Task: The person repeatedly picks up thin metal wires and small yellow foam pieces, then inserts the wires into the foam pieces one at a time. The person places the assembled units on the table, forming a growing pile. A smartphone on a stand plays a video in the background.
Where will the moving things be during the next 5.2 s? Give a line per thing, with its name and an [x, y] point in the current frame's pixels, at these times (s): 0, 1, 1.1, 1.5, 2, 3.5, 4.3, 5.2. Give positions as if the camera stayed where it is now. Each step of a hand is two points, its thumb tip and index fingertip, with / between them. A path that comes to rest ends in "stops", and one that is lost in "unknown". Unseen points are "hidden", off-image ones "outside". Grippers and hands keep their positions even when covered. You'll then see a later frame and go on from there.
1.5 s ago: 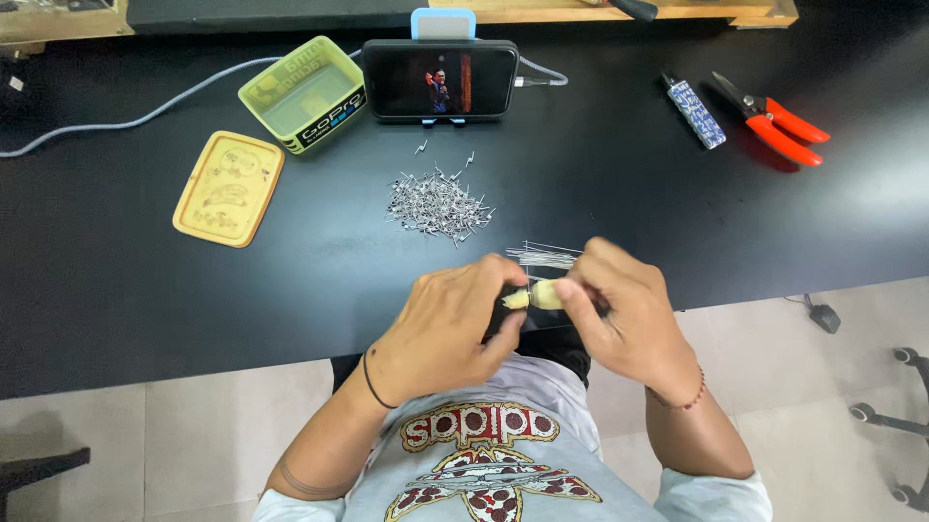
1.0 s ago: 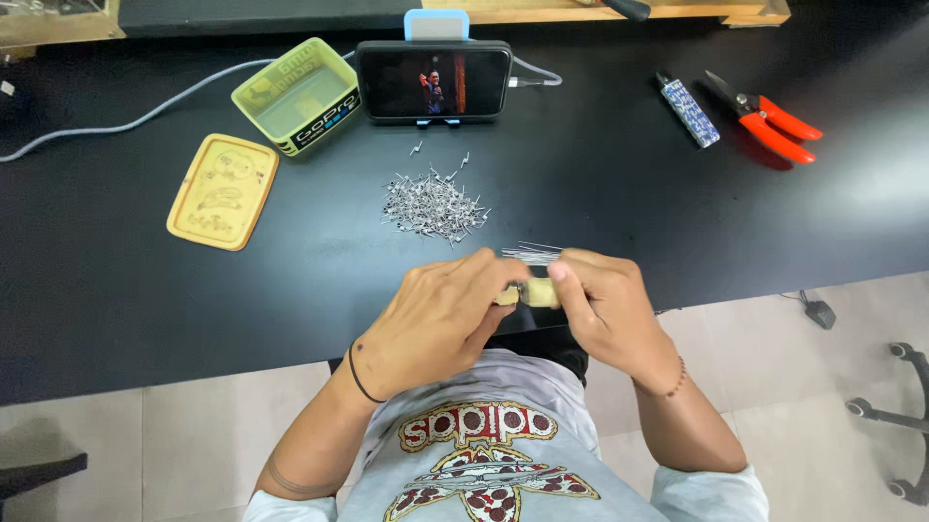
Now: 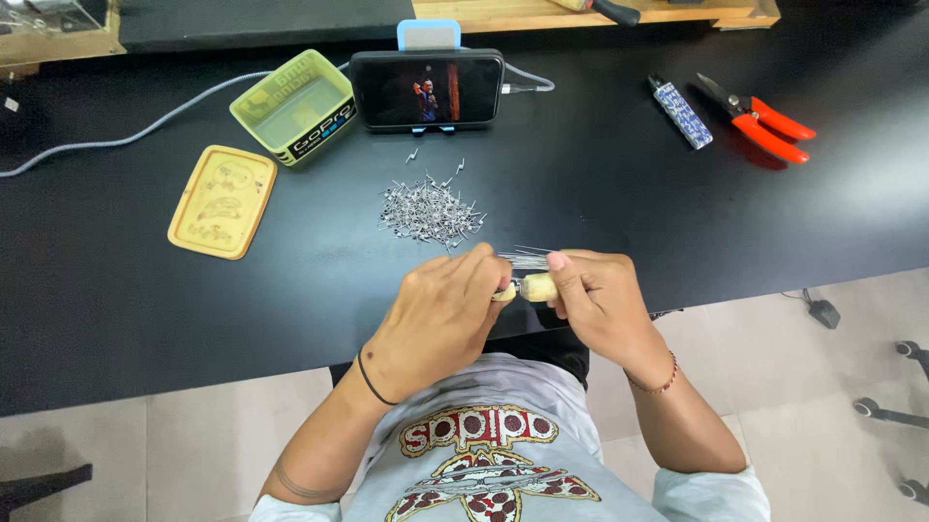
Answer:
black-handled winding tool with yellow tip and metal pin: [504, 293] [451, 257] [461, 285] [502, 348] [503, 334] [507, 310] [493, 292] [472, 266]
wooden-handled twisting tool with yellow head: [539, 287] [586, 295] [601, 303] hidden hidden [539, 304] [528, 287] [559, 261]
thin metal wire: hidden [531, 280] [532, 279] [527, 338] [521, 332] hidden [510, 287] hidden
left hand: [506, 295]/[496, 293] [479, 279]/[442, 245] [479, 297]/[463, 265] [507, 355]/[514, 338] [506, 341]/[517, 324] [495, 317]/[525, 290] [499, 302]/[498, 285] [478, 288]/[466, 251]
right hand: [550, 254]/[549, 309] [559, 281]/[551, 283] [558, 291]/[552, 287] [546, 319]/[528, 329] [549, 314]/[531, 326] [558, 267]/[563, 316] [538, 263]/[549, 306] [566, 267]/[547, 251]

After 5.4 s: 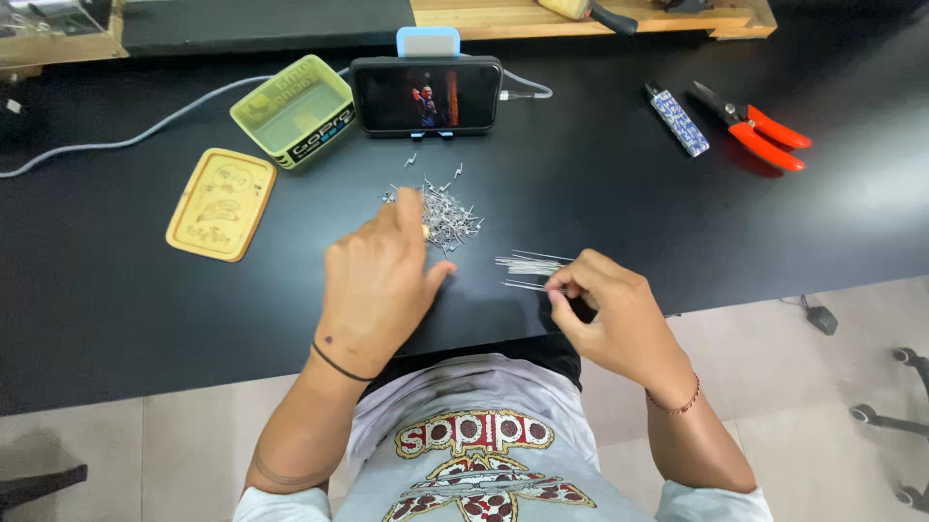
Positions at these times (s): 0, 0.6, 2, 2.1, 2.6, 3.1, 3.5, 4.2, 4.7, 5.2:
black-handled winding tool with yellow tip and metal pin: [425, 232] [435, 264] [487, 310] [483, 304] [487, 301] [493, 304] [508, 310] [495, 299] [498, 295] [491, 298]
wooden-handled twisting tool with yellow head: hidden hidden [580, 334] [577, 328] [544, 285] [528, 300] [536, 304] [530, 293] stops
thin metal wire: [525, 286] [523, 290] [504, 316] [500, 308] [509, 302] [514, 314] [512, 306] [509, 293] stops
left hand: [445, 276]/[411, 210] [472, 293]/[433, 252] [500, 320]/[509, 302] [497, 311]/[506, 294] [499, 314]/[503, 292] [506, 315]/[512, 298] [498, 315]/[527, 286] [499, 308]/[502, 288] [500, 297]/[500, 286] [496, 319]/[489, 282]
right hand: [555, 297]/[551, 295] [547, 294]/[548, 297] [523, 331]/[513, 327] [524, 327]/[510, 316] [547, 307]/[549, 271] [534, 310]/[533, 286] [549, 274]/[528, 283] [540, 290]/[538, 289] [545, 283]/[540, 282] [538, 298]/[536, 274]

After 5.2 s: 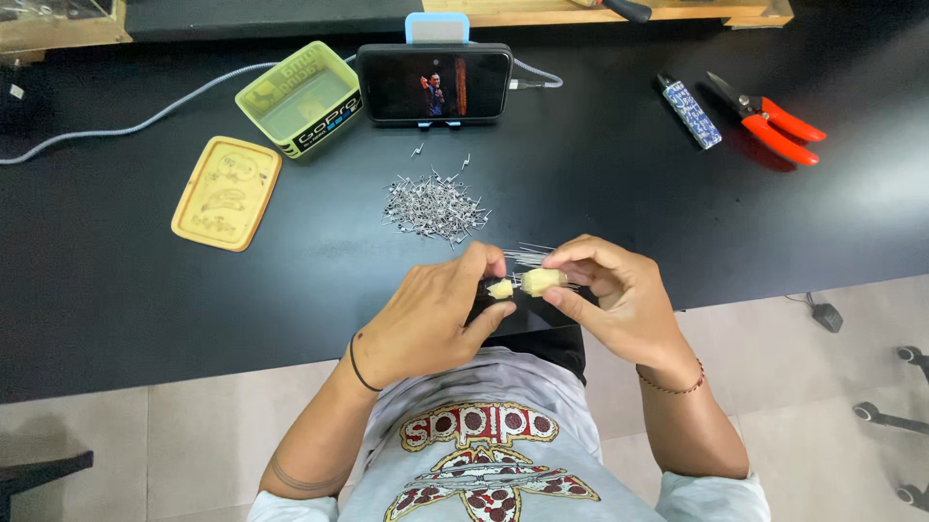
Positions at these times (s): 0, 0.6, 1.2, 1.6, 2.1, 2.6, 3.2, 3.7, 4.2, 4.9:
black-handled winding tool with yellow tip and metal pin: [499, 290] [422, 223] [495, 323] [508, 339] [491, 293] [495, 295] [509, 302] [504, 298] [507, 294] [496, 290]
wooden-handled twisting tool with yellow head: [543, 281] [575, 297] [613, 317] [606, 327] [578, 304] [552, 283] [541, 296] [538, 294] [543, 292] [531, 284]
thin metal wire: hidden [532, 280] [529, 308] [528, 331] [509, 295] [521, 298] [521, 271] [519, 292] [522, 290] [512, 285]
left hand: [504, 311]/[498, 274] [454, 256]/[412, 206] [499, 335]/[508, 314] [513, 345]/[523, 330] [502, 300]/[515, 282] [507, 309]/[514, 289] [510, 321]/[520, 285] [506, 308]/[514, 288] [512, 305]/[512, 293] [499, 299]/[495, 282]
right hand: [547, 291]/[545, 267] [559, 289]/[556, 282] [567, 301]/[547, 304] [559, 306]/[538, 321] [540, 324]/[521, 303] [559, 298]/[561, 264] [552, 278]/[567, 308] [553, 269]/[555, 301] [548, 260]/[548, 305] [541, 277]/[533, 273]

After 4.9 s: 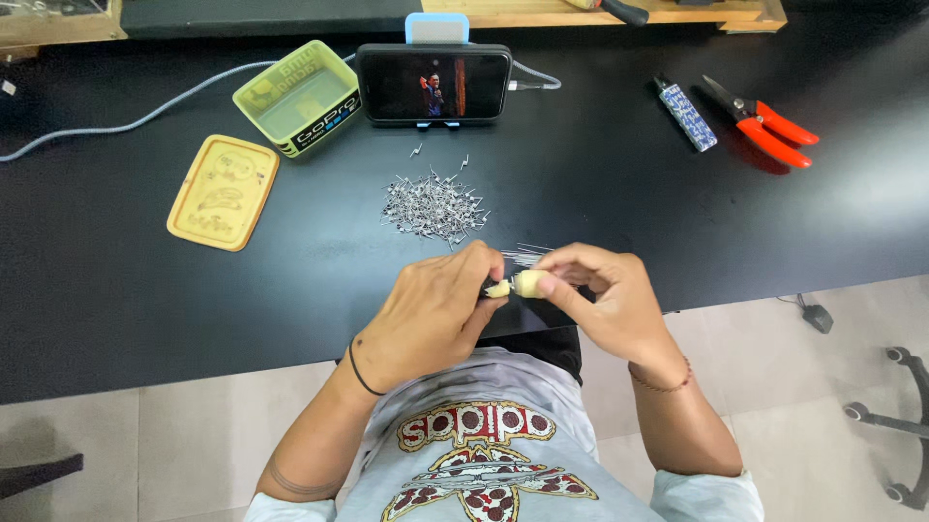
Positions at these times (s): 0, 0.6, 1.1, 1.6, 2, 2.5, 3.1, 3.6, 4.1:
black-handled winding tool with yellow tip and metal pin: [496, 290] [431, 222] [469, 295] [500, 340] [502, 337] [485, 295] [497, 296] [511, 302] [509, 298]
wooden-handled twisting tool with yellow head: [531, 284] [569, 295] [605, 305] [589, 303] [577, 301] [560, 299] [534, 290] stops
thin metal wire: hidden [533, 279] [535, 277] [521, 331] [523, 329] [515, 303] [525, 307] hidden hidden
left hand: [500, 299]/[496, 282] [402, 242]/[413, 218] [475, 313]/[476, 281] [506, 348]/[513, 333] [506, 343]/[517, 331] [502, 307]/[509, 287] [512, 304]/[512, 290] [506, 312]/[530, 286] [501, 308]/[530, 280]
right hand: [541, 278]/[533, 274] [555, 288]/[549, 281] [561, 292]/[552, 290] [547, 308]/[532, 323] [550, 307]/[532, 322] [556, 314]/[532, 296] [541, 297]/[537, 280] [562, 263]/[564, 311] [555, 254]/[541, 295]

